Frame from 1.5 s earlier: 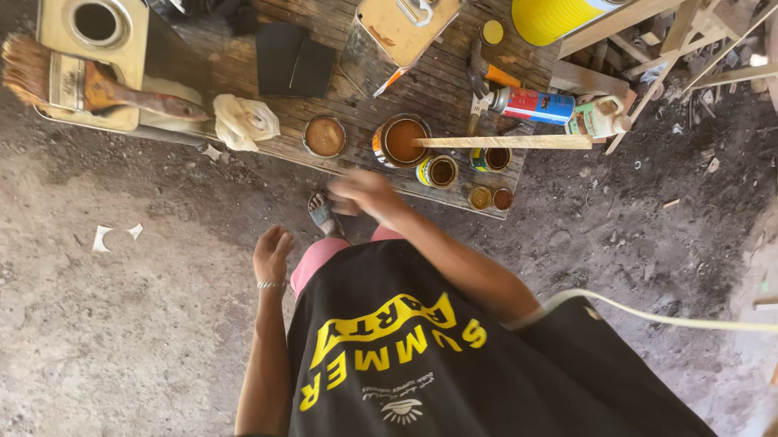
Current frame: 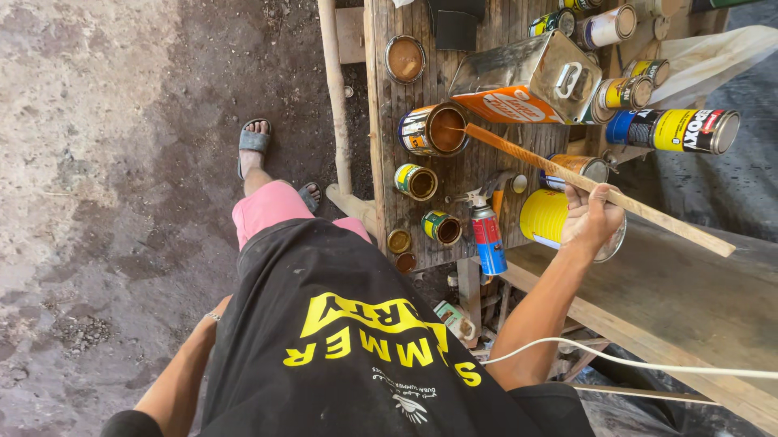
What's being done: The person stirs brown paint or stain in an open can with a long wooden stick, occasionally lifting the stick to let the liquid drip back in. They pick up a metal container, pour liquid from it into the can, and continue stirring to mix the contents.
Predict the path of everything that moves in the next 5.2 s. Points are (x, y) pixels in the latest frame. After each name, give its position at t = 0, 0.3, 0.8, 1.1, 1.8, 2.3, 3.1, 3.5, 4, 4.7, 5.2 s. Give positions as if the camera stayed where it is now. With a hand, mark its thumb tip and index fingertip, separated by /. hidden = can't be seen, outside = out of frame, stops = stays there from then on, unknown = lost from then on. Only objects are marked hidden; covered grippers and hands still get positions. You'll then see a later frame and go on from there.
long wooden stirring stick: (596, 188) (598, 189) (592, 193) (545, 174) (565, 167) (560, 177) (625, 245) (625, 244) (544, 248) (579, 232) (577, 226)
open orange and white can of brown paint: (434, 130) (434, 130) (434, 130) (434, 130) (434, 130) (445, 141) (450, 138) (450, 136) (438, 134) stops
left hand: (258, 290)/(269, 304) (249, 317)/(261, 331) (236, 341)/(248, 360) (226, 355)/(236, 372) (365, 179)/(359, 140) (441, 203)/(447, 122) (450, 211)/(454, 116) (451, 208)/(452, 117) (423, 200)/(421, 117) (323, 210)/(298, 126) (308, 212)/(280, 134)
right hand: (604, 184)/(601, 182) (607, 184)/(603, 181) (596, 187)/(597, 188) (511, 153)/(519, 153) (506, 159)/(514, 162) (538, 177)/(548, 178) (680, 265)/(664, 262) (672, 262)/(660, 258) (570, 266)/(574, 258) (605, 266)/(605, 260) (611, 261)/(609, 248)

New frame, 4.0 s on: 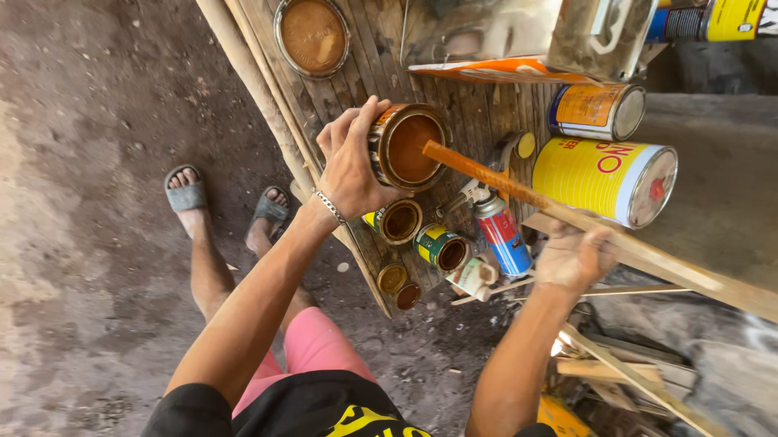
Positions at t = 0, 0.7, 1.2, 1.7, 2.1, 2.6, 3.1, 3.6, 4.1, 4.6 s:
long wooden stirring stick: (571, 216) (607, 189) (602, 181) (553, 215) (490, 205) (593, 159) (642, 171) (556, 198) (523, 206) (550, 219)
small green and yellow can of dark red-brown tint: (442, 248) (442, 248) (442, 248) (442, 248) (442, 248) (442, 248) (442, 248) (435, 245) (439, 261) (407, 246)
left hand: (408, 198)/(372, 98) (291, 246)/(214, 160) (275, 251)/(197, 173) (280, 243)/(223, 186) (300, 252)/(277, 212) (324, 239)/(305, 210) (355, 245)/(348, 228) (408, 263)/(415, 215) (412, 269)/(422, 228) (360, 239)/(346, 188)
right hand: (607, 228)/(608, 211) (652, 219)/(649, 206) (659, 211)/(650, 190) (574, 218)/(578, 206) (429, 171)/(437, 167) (612, 160)/(616, 150) (683, 178)/(669, 159) (568, 201)/(567, 189) (542, 211)/(541, 195) (573, 220)/(571, 206)

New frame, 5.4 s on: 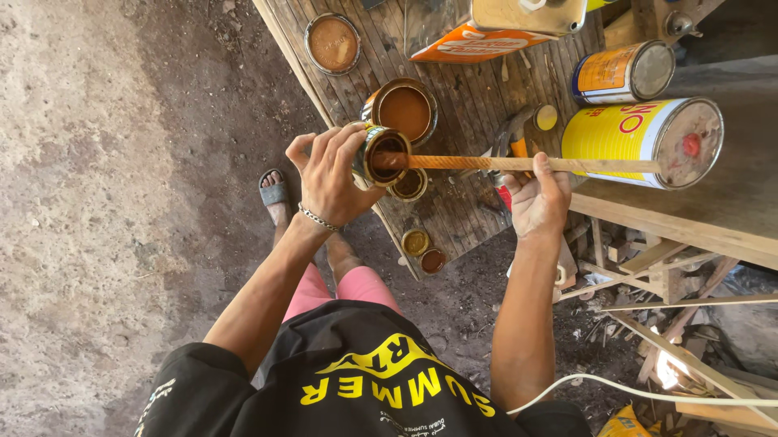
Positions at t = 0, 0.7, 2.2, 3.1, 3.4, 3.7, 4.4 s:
long wooden stirring stick: (520, 164) (566, 247) (581, 149) (524, 138) (539, 140) (541, 140) (585, 127)
small green and yellow can of dark red-brown tint: (381, 155) (389, 149) (392, 145) (385, 124) (385, 124) (379, 123) (433, 214)
left hand: (382, 179)/(363, 132) (394, 173)/(373, 126) (391, 165)/(375, 120) (393, 143)/(366, 103) (393, 144)/(365, 103) (393, 141)/(361, 103) (435, 232)/(420, 188)
right hand: (545, 156)/(541, 155) (531, 240)/(531, 222) (569, 144)/(565, 139) (559, 134)/(552, 132) (569, 136)/(562, 131) (578, 134)/(571, 128) (582, 117)/(582, 115)

